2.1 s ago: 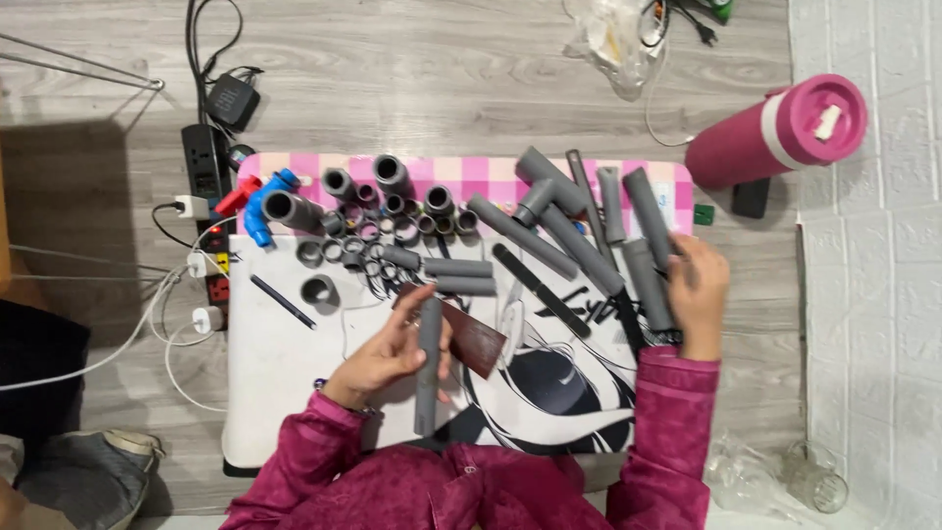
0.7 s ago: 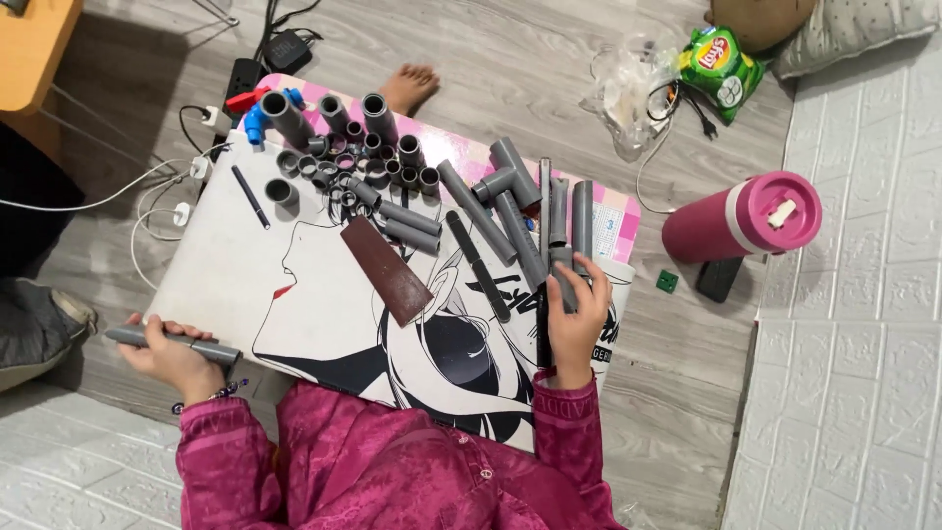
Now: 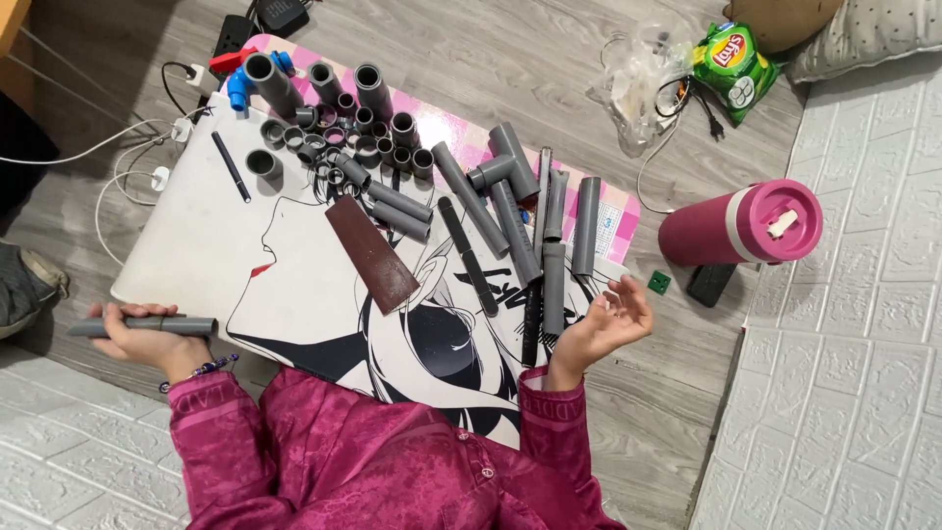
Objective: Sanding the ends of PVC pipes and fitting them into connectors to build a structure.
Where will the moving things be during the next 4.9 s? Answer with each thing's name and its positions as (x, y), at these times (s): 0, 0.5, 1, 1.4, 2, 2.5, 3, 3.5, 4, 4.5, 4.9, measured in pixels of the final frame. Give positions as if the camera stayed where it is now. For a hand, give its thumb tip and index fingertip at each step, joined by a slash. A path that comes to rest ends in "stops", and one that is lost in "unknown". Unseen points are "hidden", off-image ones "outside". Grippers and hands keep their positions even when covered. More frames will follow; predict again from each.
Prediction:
gray PVC pipe with angled tip: (144, 327) (149, 318) (132, 306) (63, 269) (449, 365) (347, 310) (350, 294) (375, 293) (440, 274) (445, 273) (420, 283)
left hand: (108, 310)/(91, 298) (119, 305)/(94, 298) (102, 296)/(85, 290) (26, 246)/(35, 244) (445, 404)/(475, 367) (365, 332)/(382, 321) (349, 269)/(379, 267) (296, 200)/(313, 190) (306, 173)/(291, 169) (361, 256)/(337, 233) (370, 274)/(382, 226)
right hand: (602, 300)/(635, 292) (588, 302)/(603, 293) (666, 304)/(683, 299) (725, 365)/(689, 364) (687, 106)/(693, 85) (637, 164)/(646, 143) (361, 306)/(345, 311) (369, 297)/(355, 305) (421, 267)/(442, 268) (424, 267)/(438, 249) (386, 269)/(395, 255)

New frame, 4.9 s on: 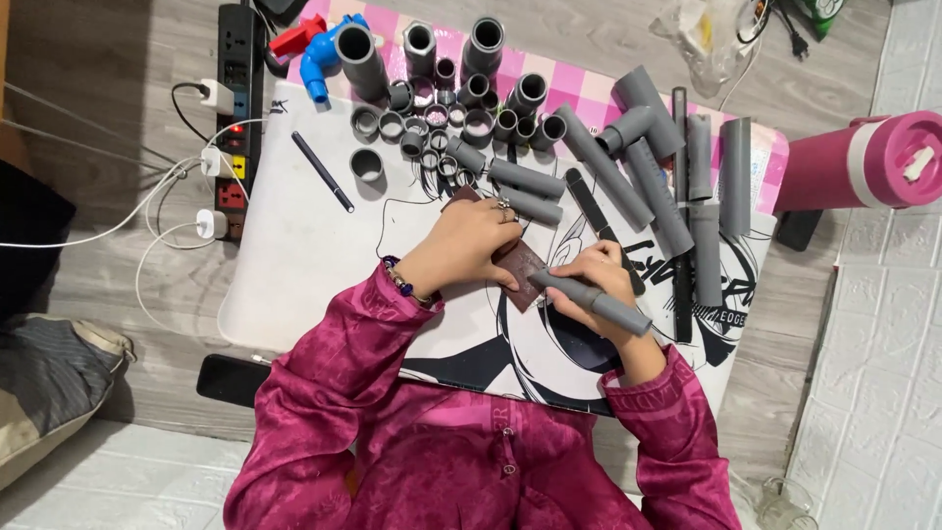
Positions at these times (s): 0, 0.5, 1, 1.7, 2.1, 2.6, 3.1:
gray PVC pipe with angled tip: (590, 299) (584, 295) (583, 295) (587, 305) (599, 302) (645, 270) (588, 303)
right hand: (545, 289)/(551, 271) (540, 275)/(553, 268) (534, 278)/(548, 279) (534, 281)/(548, 278) (555, 284)/(563, 281) (611, 258)/(608, 247) (549, 287)/(552, 277)

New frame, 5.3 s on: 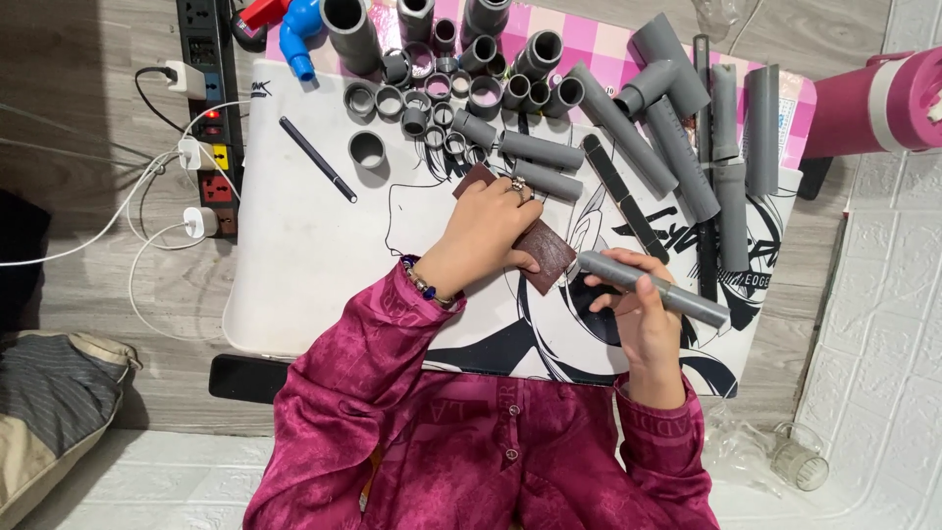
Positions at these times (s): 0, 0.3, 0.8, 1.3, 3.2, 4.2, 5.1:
gray PVC pipe with angled tip: (652, 289) (621, 295) (622, 294) (598, 281) (574, 283) stops
right hand: (648, 273)/(624, 259) (624, 304)/(625, 265) (628, 321)/(637, 279) (591, 286)/(583, 261) (595, 309)/(582, 276) (586, 297)/(571, 259) (587, 295)/(568, 256)

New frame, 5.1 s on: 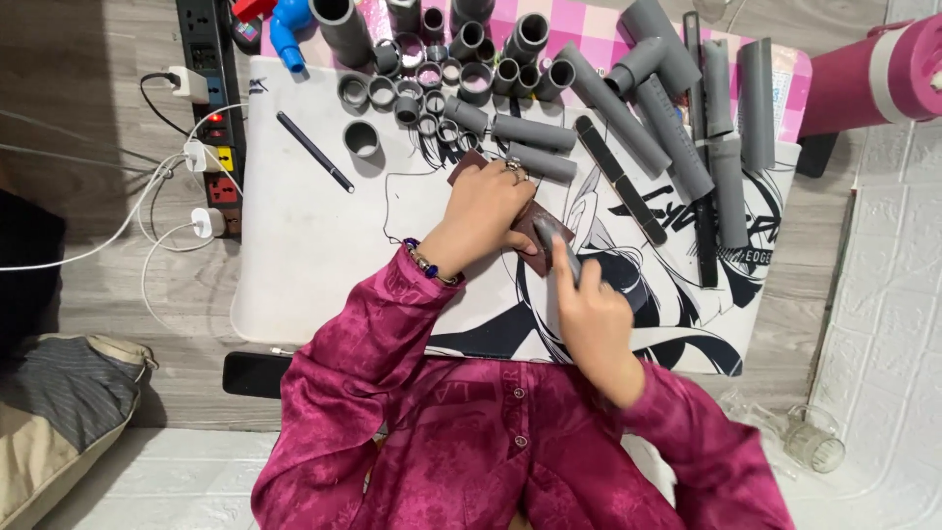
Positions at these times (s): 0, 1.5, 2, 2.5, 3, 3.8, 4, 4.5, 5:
gray PVC pipe with angled tip: (568, 265) (575, 268) (598, 302) (613, 261) (602, 271) (595, 281) (587, 275) (578, 262) (576, 286)
left hand: (530, 254)/(527, 194) (532, 257)/(531, 196) (531, 254)/(526, 200) (531, 252)/(514, 212) (533, 254)/(515, 214) (531, 256)/(525, 202) (533, 258)/(530, 197) (530, 256)/(523, 199) (532, 257)/(526, 204)
right hand: (580, 275)/(560, 237) (582, 280)/(566, 245) (596, 306)/(588, 265) (622, 258)/(607, 243) (592, 276)/(597, 250) (583, 272)/(580, 256) (582, 275)/(581, 257) (572, 267)/(574, 250) (570, 285)/(570, 266)

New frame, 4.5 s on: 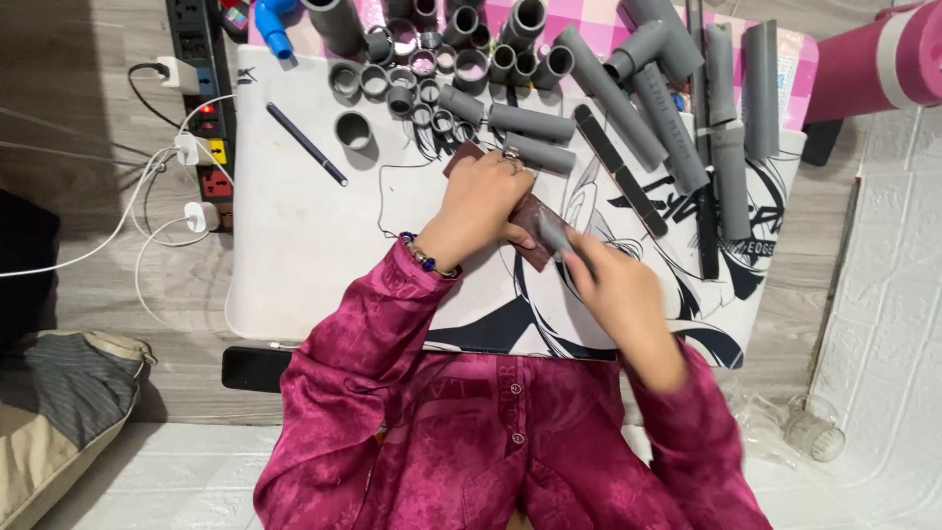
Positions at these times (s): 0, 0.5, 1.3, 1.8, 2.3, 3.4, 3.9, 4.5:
gray PVC pipe with angled tip: (575, 255) (574, 279) (604, 256) (586, 240) (590, 279) (595, 283) (678, 262) (697, 231)
reddish-brown sandpaper strip: (508, 208) (513, 205) (510, 205) (508, 204) (511, 203) (504, 200) (513, 214) (515, 226)
left hand: (527, 249)/(520, 191) (529, 250)/(523, 195) (531, 249)/(528, 187) (529, 248)/(518, 196) (531, 250)/(525, 191) (522, 242)/(504, 200) (525, 191)/(496, 181) (464, 151)/(451, 142)
right hand: (570, 260)/(572, 243) (568, 279)/(568, 258) (596, 265)/(601, 234) (584, 234)/(555, 212) (580, 272)/(553, 237) (597, 280)/(568, 250) (677, 251)/(646, 232) (678, 238)/(698, 191)

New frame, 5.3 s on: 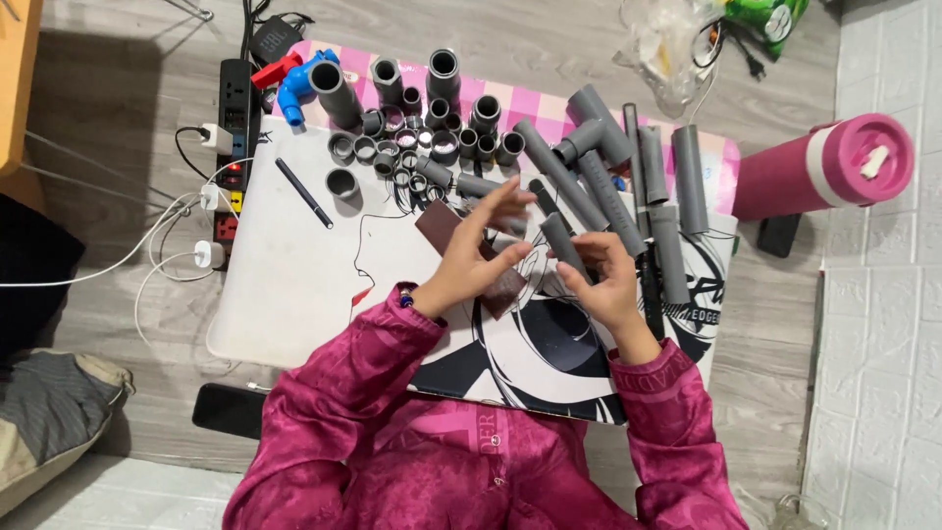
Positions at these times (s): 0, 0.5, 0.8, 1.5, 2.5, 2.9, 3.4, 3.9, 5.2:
gray PVC pipe with angled tip: (570, 256) (561, 263) (561, 261) (551, 263) (563, 265) (565, 263) (571, 257) (553, 282) (551, 286)
left hand: (532, 249)/(518, 182) (538, 249)/(534, 233) (535, 246)/(531, 231) (526, 234)/(517, 250) (543, 258)/(544, 237) (510, 227)/(505, 238) (511, 216)/(513, 177) (530, 255)/(540, 256) (520, 257)/(540, 267)
right hand: (551, 266)/(572, 239) (545, 268)/(561, 246) (547, 264)/(561, 246) (546, 271)/(557, 252) (551, 268)/(562, 248) (552, 266)/(565, 248) (563, 259)/(578, 239) (551, 292)/(550, 265) (554, 296)/(553, 274)

